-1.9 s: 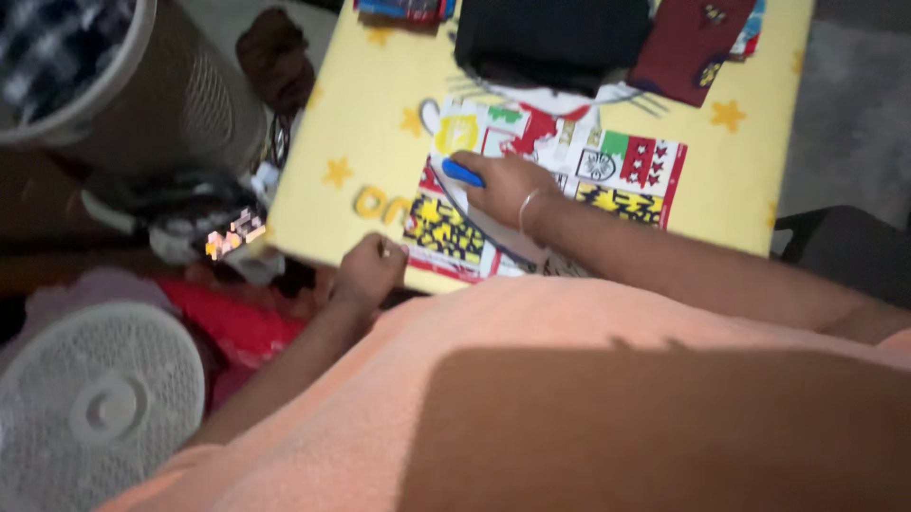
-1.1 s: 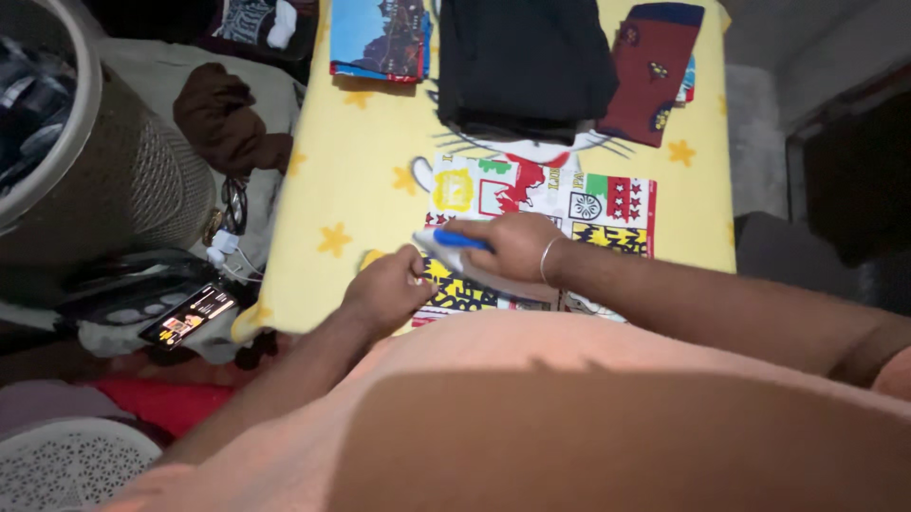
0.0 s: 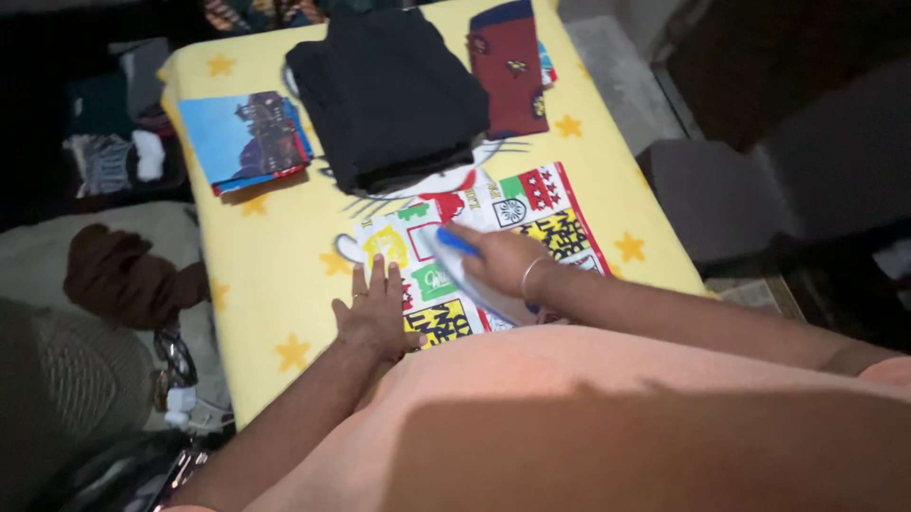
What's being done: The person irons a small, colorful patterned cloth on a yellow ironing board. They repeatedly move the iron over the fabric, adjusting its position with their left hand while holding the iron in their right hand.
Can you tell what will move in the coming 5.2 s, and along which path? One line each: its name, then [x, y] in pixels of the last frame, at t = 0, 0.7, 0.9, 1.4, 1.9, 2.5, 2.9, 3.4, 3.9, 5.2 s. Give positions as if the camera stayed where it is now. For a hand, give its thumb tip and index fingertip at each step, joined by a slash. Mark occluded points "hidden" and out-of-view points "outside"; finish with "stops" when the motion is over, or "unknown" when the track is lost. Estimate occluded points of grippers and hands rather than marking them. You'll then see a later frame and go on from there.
blue and white iron: [474, 273] [547, 257] [533, 281] [546, 278] [555, 276] [546, 280] [510, 276] [500, 259] [451, 270] [484, 279]
left hand: [424, 346]/[391, 265] [418, 336]/[381, 274] [419, 351]/[409, 262] [412, 350]/[406, 262] [409, 345]/[408, 258] [413, 347]/[410, 260] [420, 357]/[411, 262] [381, 316]/[359, 280] [415, 364]/[344, 304] [409, 361]/[347, 300]
right hand: [467, 264]/[450, 227] [534, 233]/[537, 195] [527, 274]/[528, 234] [541, 266]/[545, 226] [548, 257]/[552, 223] [539, 266]/[543, 230] [502, 271]/[497, 229] [484, 253]/[476, 215] [432, 259]/[420, 227] [473, 269]/[455, 237]

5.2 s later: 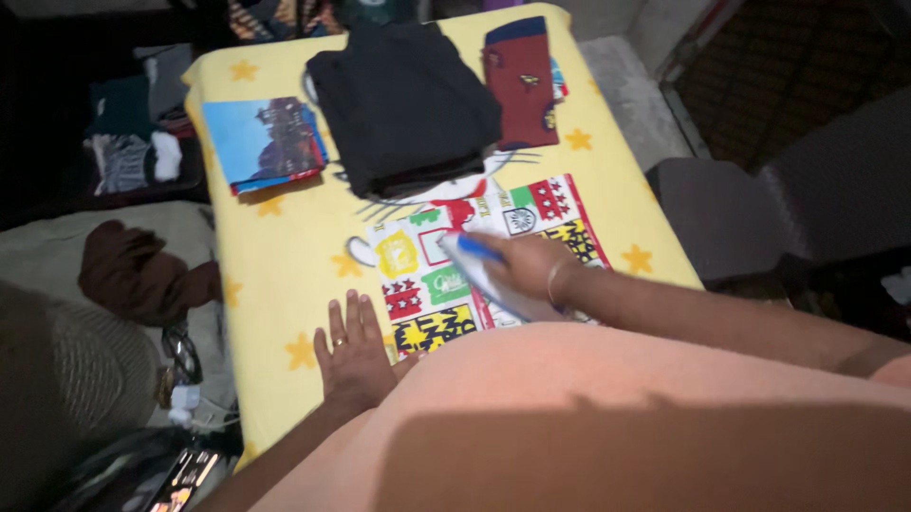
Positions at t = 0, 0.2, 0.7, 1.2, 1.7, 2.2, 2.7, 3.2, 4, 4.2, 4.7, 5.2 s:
blue and white iron: [498, 277] [519, 257] [558, 264] [560, 278] [571, 284] [582, 289] [607, 290] [611, 280] [618, 262] [609, 280] [564, 241] [441, 259]
left hand: [421, 357]/[360, 295] [423, 346]/[369, 286] [439, 343]/[419, 274] [435, 336]/[415, 274] [432, 315]/[395, 264] [434, 340]/[416, 296] [419, 340]/[413, 309] [430, 337]/[417, 306] [433, 335]/[420, 306] [425, 330]/[415, 301] [442, 327]/[422, 323] [417, 378]/[396, 349]
right hand: [488, 267]/[470, 235] [505, 241]/[499, 205] [548, 249]/[548, 208] [552, 262]/[552, 223] [566, 270]/[570, 228] [578, 277]/[583, 241] [599, 274]/[610, 238] [607, 263]/[620, 231] [616, 231]/[631, 203] [601, 258]/[614, 225] [555, 226]/[562, 185] [421, 246]/[407, 213]

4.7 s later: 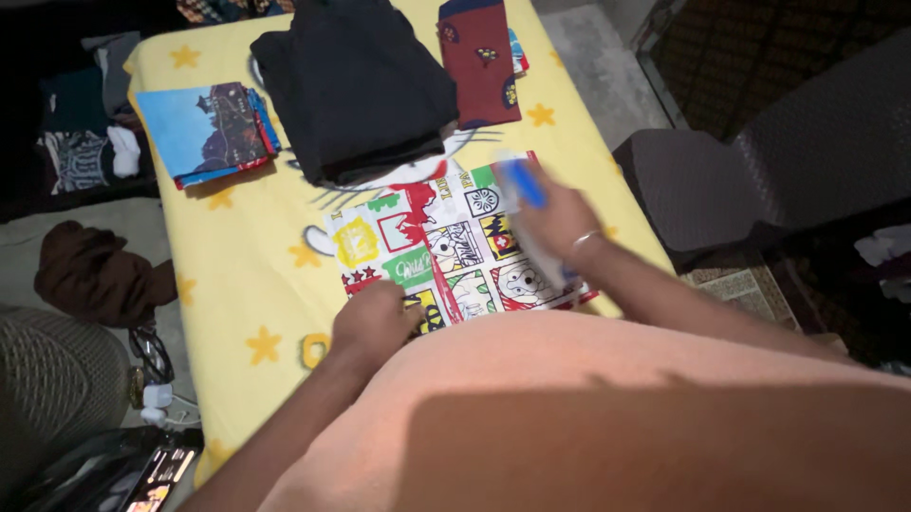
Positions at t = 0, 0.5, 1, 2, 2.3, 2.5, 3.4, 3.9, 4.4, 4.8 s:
blue and white iron: [535, 220] [412, 247] [432, 240] [491, 231] [514, 261] [552, 239] [566, 248] [626, 272] [698, 231] [693, 228]
left hand: [417, 315]/[398, 313] [396, 367]/[373, 340] [398, 364]/[380, 339] [393, 364]/[379, 339] [387, 356]/[377, 334] [379, 355]/[377, 331] [381, 357]/[374, 326] [469, 322]/[466, 311] [606, 294]/[600, 262] [588, 282]/[596, 264]
right hand: [524, 206]/[530, 164] [390, 235]/[374, 203] [407, 226]/[395, 191] [473, 220]/[469, 184] [510, 255]/[503, 217] [538, 224]/[543, 187] [550, 231]/[552, 194] [620, 270]/[636, 227] [699, 232]/[706, 221] [696, 230]/[699, 219]

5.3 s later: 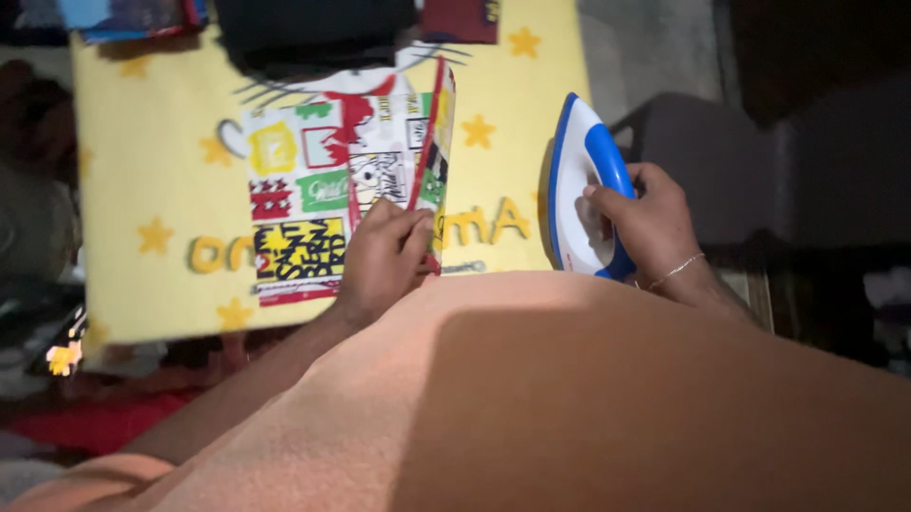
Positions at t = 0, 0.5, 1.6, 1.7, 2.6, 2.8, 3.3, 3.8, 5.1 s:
blue and white iron: [592, 192] [500, 175] [442, 162] [438, 153] [399, 174] [385, 205] [378, 203] [433, 169] [398, 199]
colorful patterned cloth: [353, 189] [311, 202] [347, 187] stops
left hand: [426, 226]/[431, 221] [348, 277]/[346, 244] [360, 184]/[353, 169] [363, 227]/[352, 210] [346, 251]/[333, 231] [333, 265]/[321, 197] [334, 243]/[330, 193] [327, 242]/[322, 202] [333, 237]/[327, 201]
right hand: [587, 191]/[603, 182] [496, 177]/[510, 165] [426, 137]/[427, 87] [419, 126]/[421, 83] [380, 151]/[383, 110] [379, 195]/[380, 152] [372, 198]/[380, 155] [417, 140]/[429, 103] [392, 190]/[397, 148]

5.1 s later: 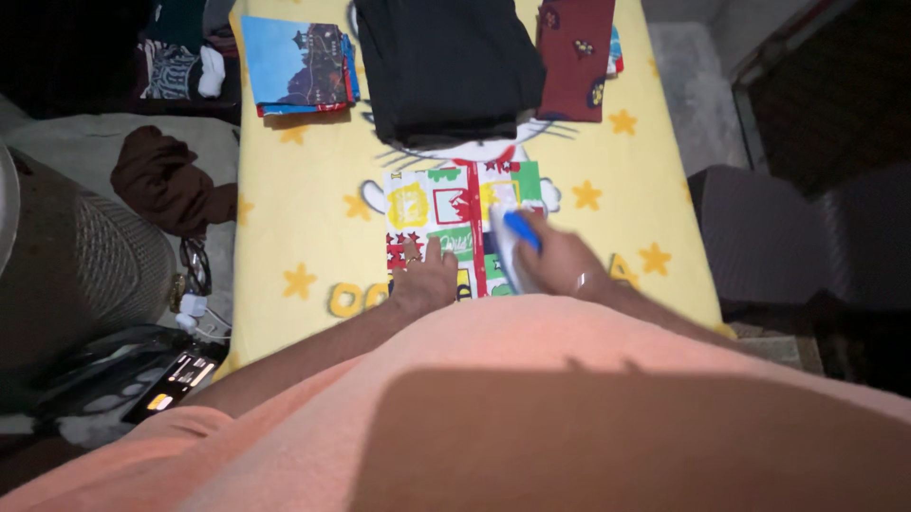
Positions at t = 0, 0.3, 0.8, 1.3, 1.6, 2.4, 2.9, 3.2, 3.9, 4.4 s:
blue and white iron: [524, 255] [529, 243] [538, 238] [535, 238] [542, 246] [539, 244] [537, 238] [539, 241] [538, 223] [540, 221]
right hand: [522, 246]/[523, 209] [516, 222]/[522, 186] [526, 216]/[534, 179] [523, 219]/[531, 184] [531, 229]/[535, 195] [524, 229]/[529, 192] [524, 216]/[533, 180] [524, 219]/[531, 185] [524, 199]/[532, 166] [524, 191]/[530, 157]

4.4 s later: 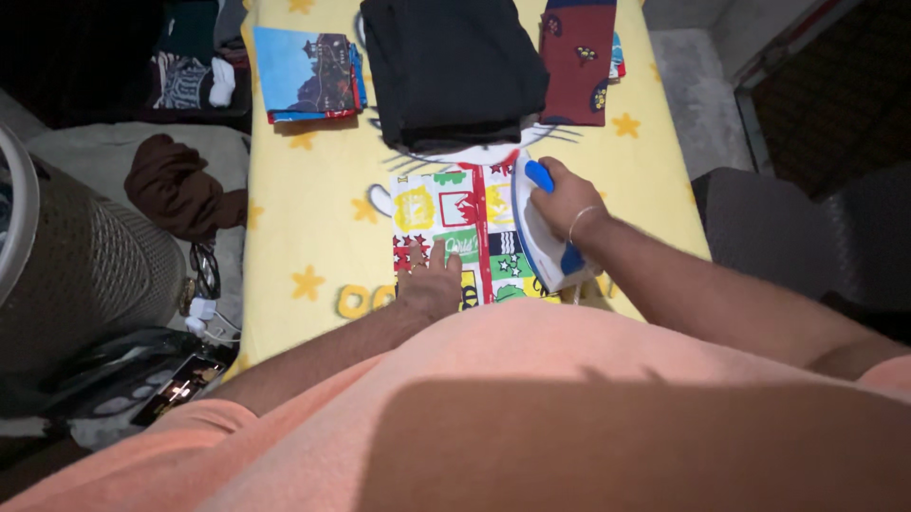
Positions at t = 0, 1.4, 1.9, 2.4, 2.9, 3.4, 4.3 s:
blue and white iron: [549, 222] [537, 256] [544, 234] [542, 235] [545, 260] [554, 259] [559, 218]
left hand: [457, 301]/[450, 253] [451, 299]/[450, 255] [464, 303]/[456, 254] [474, 307]/[460, 253] [485, 314]/[488, 273] [478, 327]/[473, 277] [465, 319]/[419, 250]
right hand: [534, 192]/[541, 158] [526, 235]/[524, 198] [529, 212]/[525, 180] [532, 219]/[531, 182] [538, 248]/[527, 213] [547, 239]/[551, 208] [551, 191]/[560, 160]

